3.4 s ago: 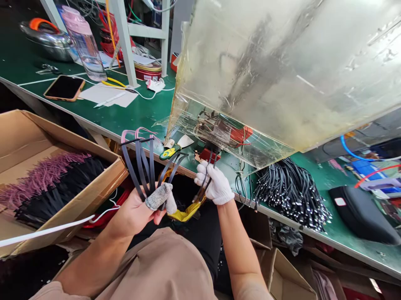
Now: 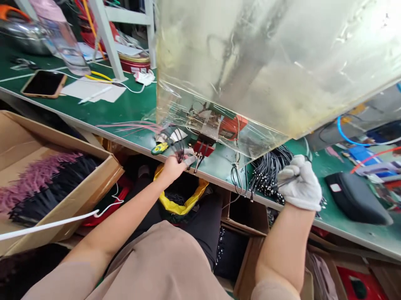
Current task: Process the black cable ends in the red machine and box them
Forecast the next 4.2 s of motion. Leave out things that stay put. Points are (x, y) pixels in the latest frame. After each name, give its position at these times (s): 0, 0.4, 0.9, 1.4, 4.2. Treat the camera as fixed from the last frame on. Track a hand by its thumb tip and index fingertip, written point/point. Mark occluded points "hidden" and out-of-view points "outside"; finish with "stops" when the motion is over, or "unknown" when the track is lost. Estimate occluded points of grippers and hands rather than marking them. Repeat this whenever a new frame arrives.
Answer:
bunch of black cables with pink wire ends: (177, 150) (196, 151) (187, 157) (99, 168) (142, 172)
pair of black cables: (294, 173) (275, 190) (259, 186) (198, 171) (195, 160)
left hand: (200, 159)/(193, 161) (213, 170)/(204, 169) (200, 176)/(196, 188) (153, 186)/(153, 207) (169, 186)/(165, 197)
right hand: (302, 158)/(301, 158) (285, 179)/(282, 172) (250, 189)/(245, 179) (196, 176)/(191, 175) (264, 171)/(262, 171)

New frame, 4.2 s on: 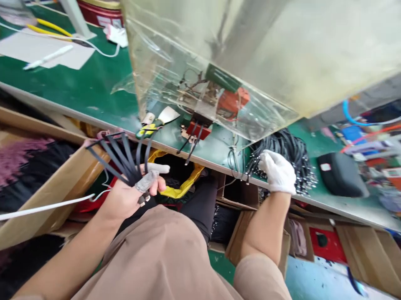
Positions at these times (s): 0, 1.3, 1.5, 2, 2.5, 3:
bunch of black cables with pink wire ends: (125, 160) (188, 136) (187, 137) (157, 142) (91, 152) (92, 154)
pair of black cables: (189, 144) (196, 150) hidden hidden hidden hidden
pair of black cables: hidden (283, 168) (272, 173) (226, 156) (194, 152) (195, 147)
left hand: (160, 176)/(157, 187) (208, 154)/(198, 159) (204, 150)/(196, 160) unknown
right hand: (264, 155)/(261, 155) (305, 149)/(297, 144) (295, 154)/(290, 148) (213, 178)/(208, 174) (191, 140)/(190, 141) (195, 129)/(191, 124)

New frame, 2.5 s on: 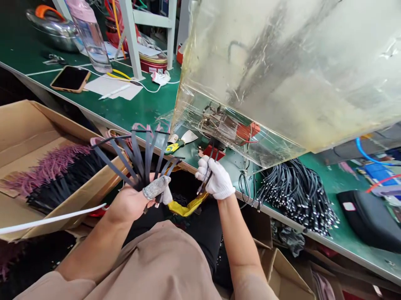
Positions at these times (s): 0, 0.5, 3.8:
bunch of black cables with pink wire ends: (141, 163) (138, 164) (202, 155)
left hand: (169, 180)/(164, 198) (169, 184)/(165, 202) (216, 171)/(210, 170)
right hand: (207, 160)/(206, 161) (210, 151)/(207, 146) (299, 175)/(298, 175)

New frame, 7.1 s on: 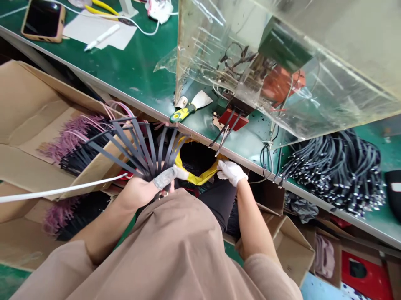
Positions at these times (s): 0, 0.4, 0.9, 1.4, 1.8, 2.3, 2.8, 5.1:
bunch of black cables with pink wire ends: (144, 152) (161, 134) (181, 123) (210, 113) (216, 124) (190, 125) (142, 127) (147, 150)
pair of black cables: hidden hidden hidden (367, 157) (312, 176) (246, 152) (226, 143) (223, 133)
left hand: (176, 174)/(174, 187) (193, 155)/(190, 154) (226, 145)/(205, 149) (235, 134)/(217, 135) (231, 143)/(224, 155) unknown
right hand: (214, 160)/(215, 164) (303, 160)/(298, 159) (307, 135)/(316, 138) outside/(400, 135) (349, 161)/(350, 153) (237, 170)/(230, 165) (226, 128)/(224, 130) (216, 157)/(220, 160)

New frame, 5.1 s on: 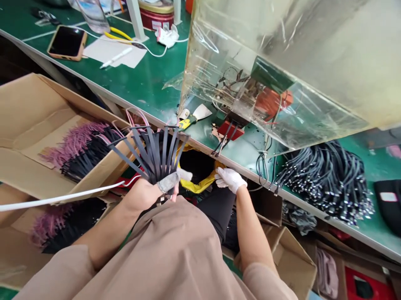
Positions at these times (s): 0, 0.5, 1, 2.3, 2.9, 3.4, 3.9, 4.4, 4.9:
bunch of black cables with pink wire ends: (154, 156) (178, 143) (185, 138) (206, 120) (215, 140) (192, 137) (150, 133) (149, 137) (162, 152)
pair of black cables: hidden hidden hidden (357, 168) (303, 184) (218, 168) (221, 156) (224, 145) (222, 142)
left hand: (181, 180)/(180, 189) (208, 161)/(201, 163) (217, 164)/(202, 167) (222, 142)/(216, 142) (227, 159)/(220, 169) unknown
right hand: (215, 165)/(219, 168) (309, 158)/(306, 158) unknown

